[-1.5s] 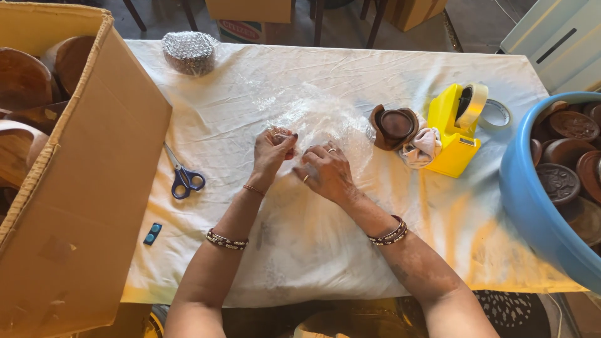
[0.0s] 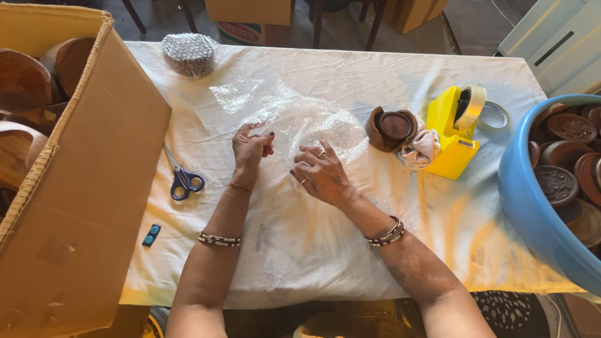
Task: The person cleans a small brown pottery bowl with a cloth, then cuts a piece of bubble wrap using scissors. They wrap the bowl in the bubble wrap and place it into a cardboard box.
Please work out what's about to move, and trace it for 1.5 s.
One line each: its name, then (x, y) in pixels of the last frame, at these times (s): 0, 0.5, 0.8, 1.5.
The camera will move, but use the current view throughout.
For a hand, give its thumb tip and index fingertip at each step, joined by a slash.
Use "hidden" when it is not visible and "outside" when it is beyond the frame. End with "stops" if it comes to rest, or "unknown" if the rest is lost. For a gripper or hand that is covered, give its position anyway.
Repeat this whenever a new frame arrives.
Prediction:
left hand: (272, 133)/(265, 129) (299, 148)/(289, 128) (291, 151)/(288, 125) (238, 112)/(224, 102)
right hand: (294, 172)/(300, 172) (311, 158)/(310, 153) (305, 163)/(316, 135) (322, 154)/(321, 150)

